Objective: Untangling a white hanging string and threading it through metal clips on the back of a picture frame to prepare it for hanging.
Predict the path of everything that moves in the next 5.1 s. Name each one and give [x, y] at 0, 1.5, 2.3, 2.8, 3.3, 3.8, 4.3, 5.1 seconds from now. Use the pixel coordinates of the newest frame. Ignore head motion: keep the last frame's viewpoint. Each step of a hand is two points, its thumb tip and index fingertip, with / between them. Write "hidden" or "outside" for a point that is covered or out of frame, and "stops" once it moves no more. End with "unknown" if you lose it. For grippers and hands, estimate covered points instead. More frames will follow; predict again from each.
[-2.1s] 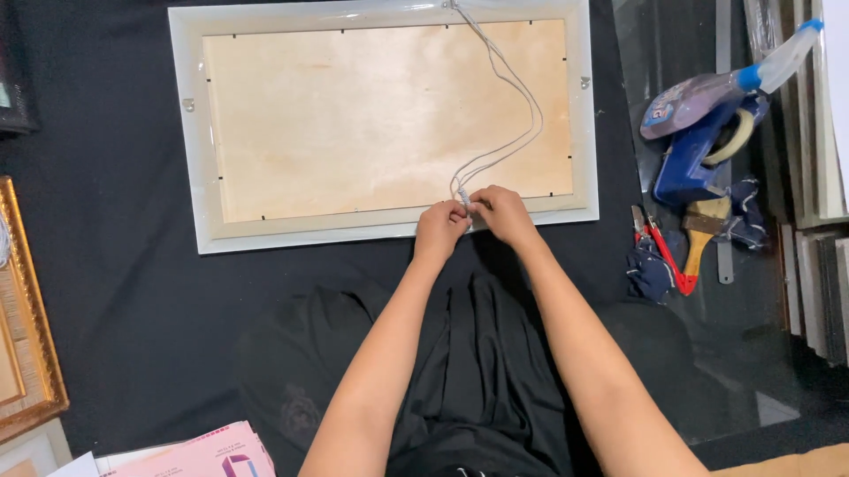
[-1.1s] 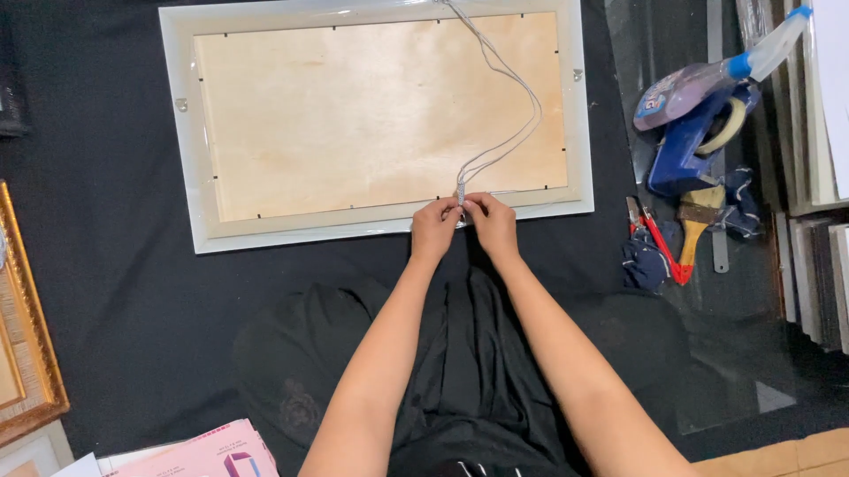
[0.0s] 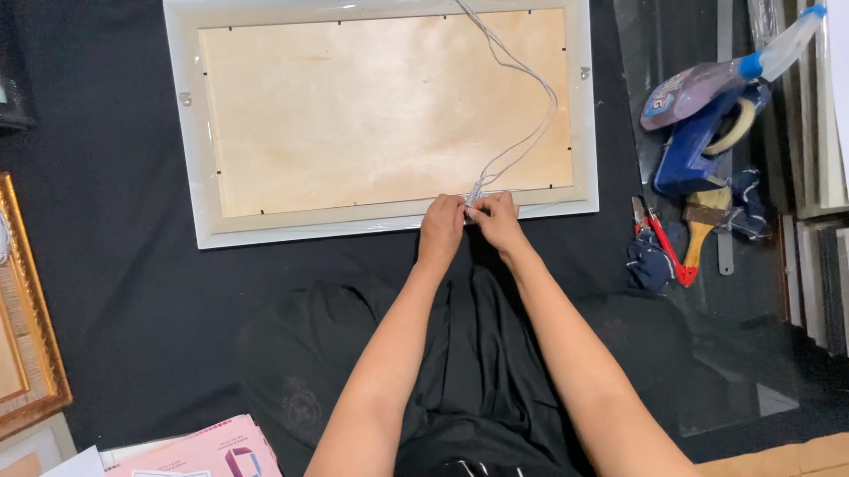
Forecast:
white hanging string: [552, 106] [536, 119] [541, 123] [537, 125] [541, 128] [542, 128] [542, 125] [543, 120]

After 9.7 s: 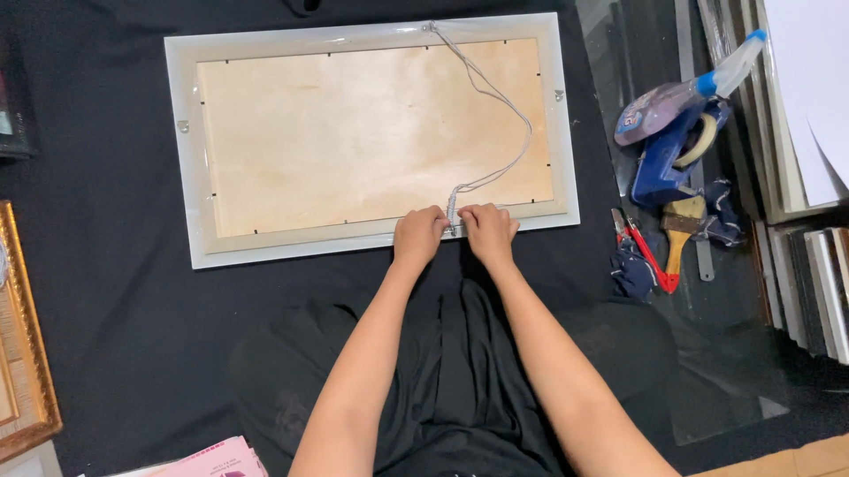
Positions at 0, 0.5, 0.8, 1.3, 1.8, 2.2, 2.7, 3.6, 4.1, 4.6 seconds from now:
white hanging string: [529, 131] [527, 131] [526, 131] [520, 132] [533, 129] [527, 127] [544, 119] [561, 118] [557, 119] [551, 131]
left hand: [446, 222]/[441, 224] [456, 193]/[447, 186] [456, 183]/[454, 186] [451, 181]/[455, 189] [459, 177]/[461, 179] [449, 234]/[443, 218] [452, 226]/[447, 227] [455, 224]/[439, 214] [461, 217]/[450, 207] [452, 212]/[453, 212]
right hand: [466, 214]/[460, 215] [450, 216]/[453, 216] [453, 196]/[456, 192] [449, 199]/[448, 198] [462, 216]/[465, 217] [453, 189]/[452, 191] [487, 180]/[478, 182] [569, 109]/[573, 112] [479, 200]/[471, 197] [465, 197]/[481, 209]

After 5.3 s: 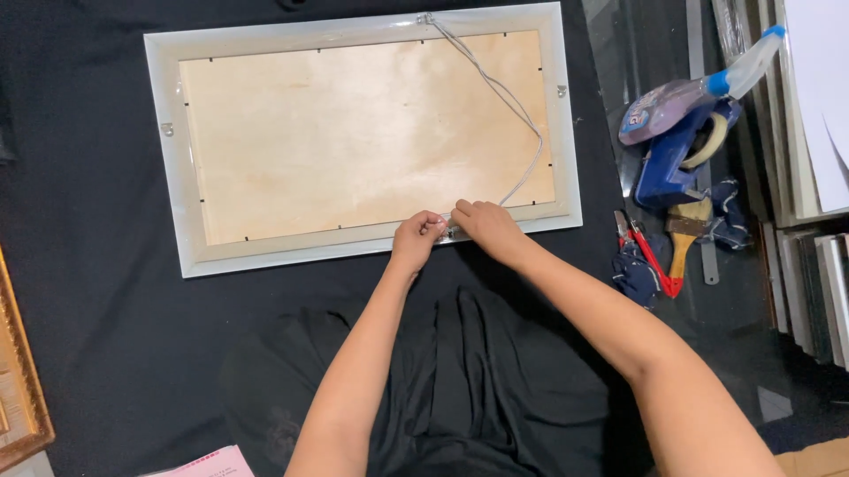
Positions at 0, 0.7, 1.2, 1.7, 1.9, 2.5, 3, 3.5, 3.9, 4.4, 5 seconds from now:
white picture frame with wooden backing: [369, 136] [369, 136] [369, 136] [365, 142] [372, 148] [408, 148] [410, 170] [414, 184] [415, 172] [420, 170] [433, 166]
white hanging string: [541, 142] [556, 103] [554, 107] [667, 180] stops
left hand: [442, 227]/[445, 225] [437, 227]/[438, 227] [435, 219]/[421, 198] [373, 231]/[329, 199] [374, 235]/[330, 202] [293, 219]/[265, 223] [252, 251]/[266, 257] [251, 250]/[270, 260] [193, 203]/[164, 201] [209, 192]/[200, 199] [201, 165]/[202, 183]
right hand: [461, 226]/[461, 219] [583, 113]/[557, 106] [586, 135]/[590, 118] [568, 169]/[569, 178] [578, 163]/[579, 176] [653, 176]/[648, 175] [639, 214]/[639, 204] [641, 240]/[640, 235] [642, 242]/[646, 235] [642, 241]/[648, 233] [665, 263]/[672, 248]

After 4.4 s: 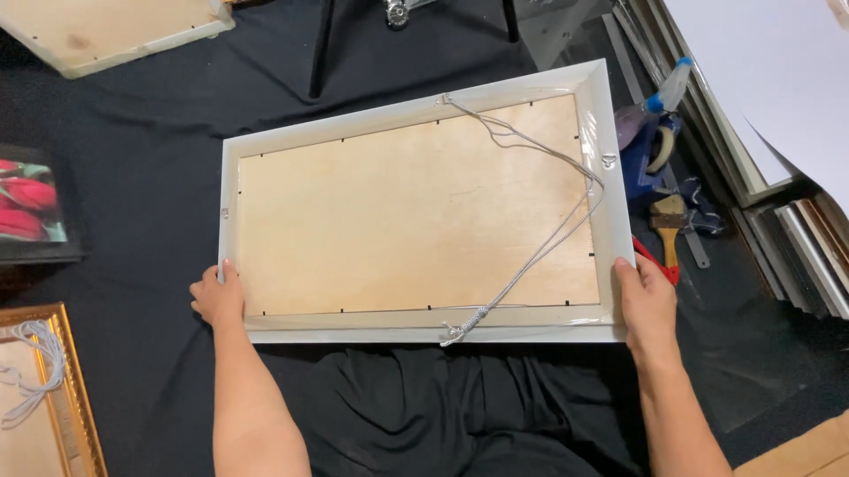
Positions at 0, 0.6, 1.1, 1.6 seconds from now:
white picture frame with wooden backing: [409, 217] [419, 212] [429, 211] [487, 240]
left hand: [227, 260]/[219, 268] [221, 236]/[221, 254] [233, 233]/[232, 248] [261, 215]/[260, 226]
right hand: [618, 258]/[625, 251] [640, 273]/[647, 261] [664, 270]/[673, 258] [744, 345]/[736, 342]

